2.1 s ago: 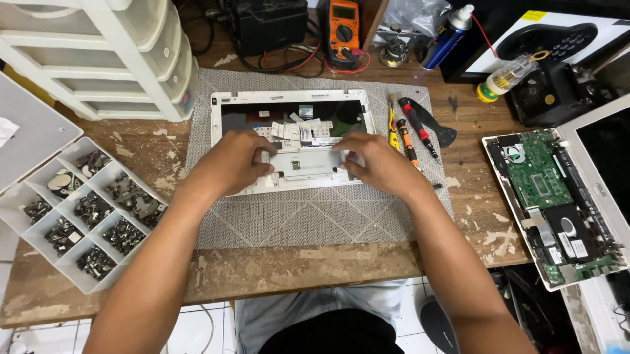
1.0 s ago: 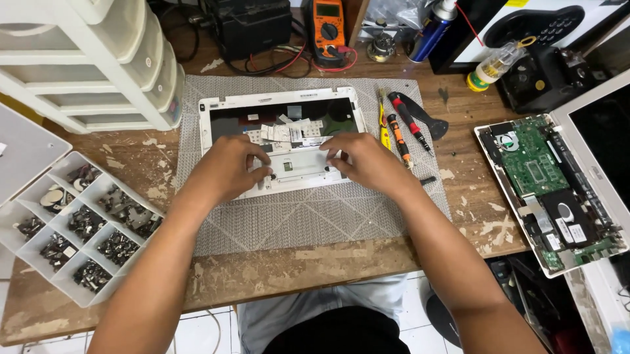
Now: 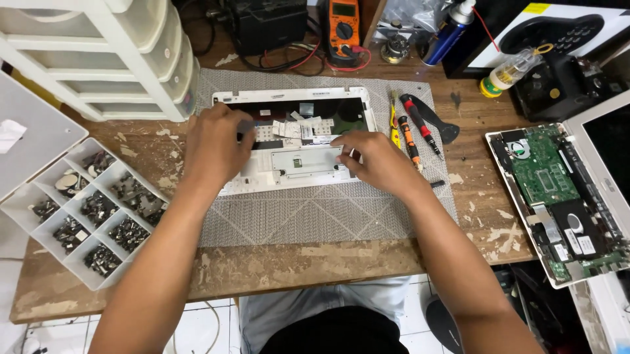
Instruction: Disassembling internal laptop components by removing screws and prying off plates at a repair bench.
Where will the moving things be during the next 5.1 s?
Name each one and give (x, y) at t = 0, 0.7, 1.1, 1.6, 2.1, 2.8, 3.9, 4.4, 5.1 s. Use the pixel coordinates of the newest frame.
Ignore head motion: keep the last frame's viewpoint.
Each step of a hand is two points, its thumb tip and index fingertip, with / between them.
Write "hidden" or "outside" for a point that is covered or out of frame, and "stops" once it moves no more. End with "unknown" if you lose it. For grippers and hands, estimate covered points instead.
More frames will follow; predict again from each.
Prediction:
white flat ribbon cable with blue tip: hidden (310, 160) (314, 160) (312, 158) (328, 160) (329, 162) (306, 174) (301, 181) (300, 182)
left hand: (250, 135)/(249, 125) (294, 155)/(294, 150) (308, 161)/(307, 158) (304, 150)/(306, 154) (306, 164)/(309, 151) (305, 159)/(309, 156) (293, 163)/(295, 154) (290, 162)/(292, 159) (289, 164)/(291, 158)
right hand: (343, 160)/(330, 146) (325, 164)/(315, 158) (314, 162)/(306, 158) (318, 159)/(311, 159) (319, 155)/(320, 148) (320, 163)/(317, 159) (312, 177)/(308, 170) (304, 182)/(301, 176) (309, 180)/(305, 173)

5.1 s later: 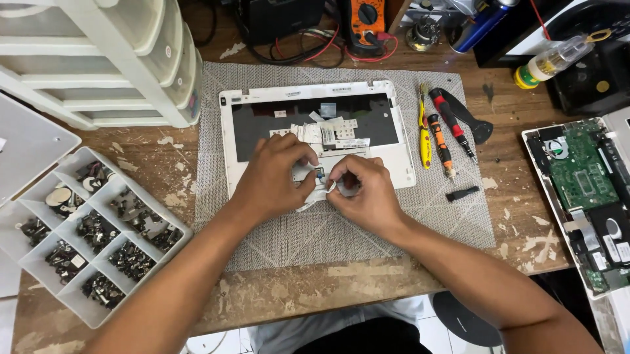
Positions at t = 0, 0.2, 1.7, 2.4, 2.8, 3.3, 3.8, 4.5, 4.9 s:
left hand: (312, 175)/(315, 168) (313, 182)/(311, 169) (311, 186)/(317, 184) stops

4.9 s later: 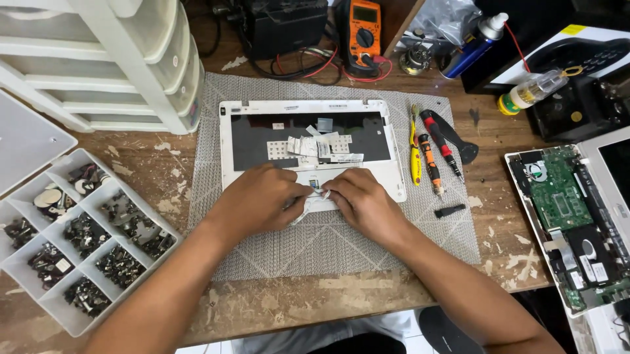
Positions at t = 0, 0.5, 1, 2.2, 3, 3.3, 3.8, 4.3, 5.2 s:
left hand: (304, 198)/(308, 199) (303, 197)/(308, 198) (305, 197)/(308, 197) (302, 198)/(306, 198) (305, 199)/(309, 199) (301, 198)/(306, 198) (306, 196)/(301, 197) (305, 182)/(308, 174) (305, 186)/(312, 187)

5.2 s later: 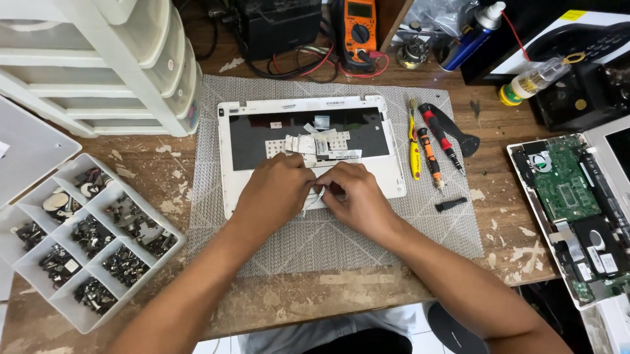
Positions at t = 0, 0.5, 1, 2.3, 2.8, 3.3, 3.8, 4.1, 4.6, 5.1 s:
white flat ribbon cable with blue tip: (319, 196) (319, 192) (321, 194) (321, 207) (343, 195) (333, 186) (334, 186) (348, 193) (341, 182) (342, 178)
left hand: (304, 183)/(311, 184) (305, 183)/(308, 170) (303, 192)/(309, 179) (304, 194)/(310, 171) (305, 191)/(308, 187) (312, 189)/(316, 184) (307, 187)/(317, 180) (300, 185)/(311, 171) (311, 190)/(314, 179) (312, 186)/(319, 184)
right hand: (325, 192)/(317, 185) (324, 191)/(318, 183) (324, 193)/(316, 170) (329, 209)/(326, 209) (339, 196)/(334, 192) (340, 187)/(334, 184) (343, 188)/(337, 187) (340, 197)/(334, 196) (344, 188)/(336, 185) (350, 183)/(341, 181)

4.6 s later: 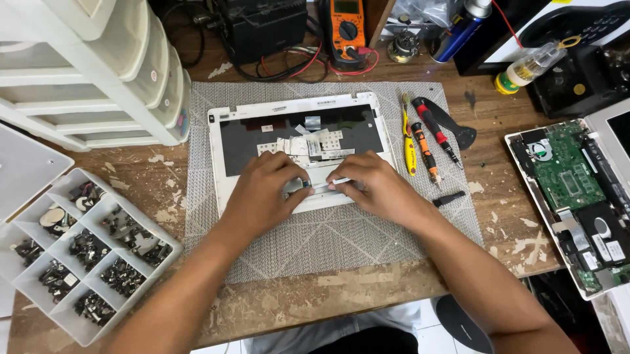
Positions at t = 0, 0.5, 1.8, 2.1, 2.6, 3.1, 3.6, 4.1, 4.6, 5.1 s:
white flat ribbon cable with blue tip: (334, 183) (335, 179) (340, 170) (341, 171) (341, 172) (341, 173) (340, 177) (342, 181) (341, 184) (338, 186)
left hand: (304, 192)/(306, 181) (305, 188)/(312, 186) (305, 189)/(314, 185) (304, 190)/(313, 187) (303, 192)/(310, 193) (303, 190)/(311, 190) (303, 190)/(310, 189) (299, 192)/(305, 193) (300, 195)/(320, 192) (295, 189)/(305, 195)
right hand: (337, 189)/(329, 186) (343, 183)/(334, 181) (344, 171)/(331, 167) (342, 179)/(331, 178) (345, 181)/(336, 181) (347, 182)/(339, 184) (346, 186)/(340, 190) (347, 186)/(341, 189) (352, 190)/(346, 190) (350, 192)/(340, 192)

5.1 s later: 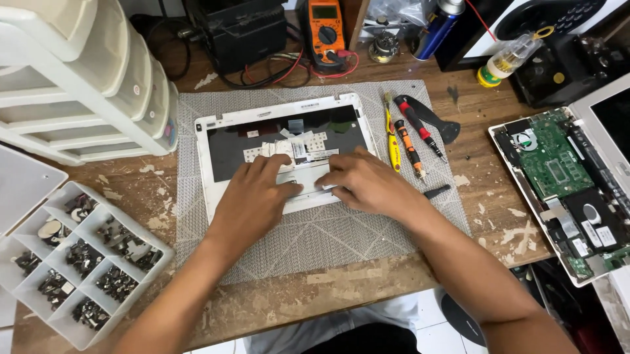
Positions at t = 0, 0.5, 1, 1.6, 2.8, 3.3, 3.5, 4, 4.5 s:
small yellow-handled brush: (392, 134) (392, 134) (392, 134) (392, 134) (392, 134) (388, 138) (385, 129) (355, 140) (365, 135)
left hand: (281, 190)/(292, 196) (279, 191)/(287, 197) (275, 188)/(288, 191) (277, 193)/(303, 191) (281, 186)/(300, 178) (284, 185)/(300, 182) (285, 184)/(301, 180) (282, 186)/(298, 176) (289, 187)/(300, 168)
right hand: (336, 191)/(326, 191) (338, 186)/(324, 187) (342, 186)/(331, 186) (346, 185)/(332, 184) (398, 125)/(384, 119) (385, 150)/(384, 126) (387, 140)/(378, 115) (375, 143)/(360, 139) (367, 137)/(366, 131)

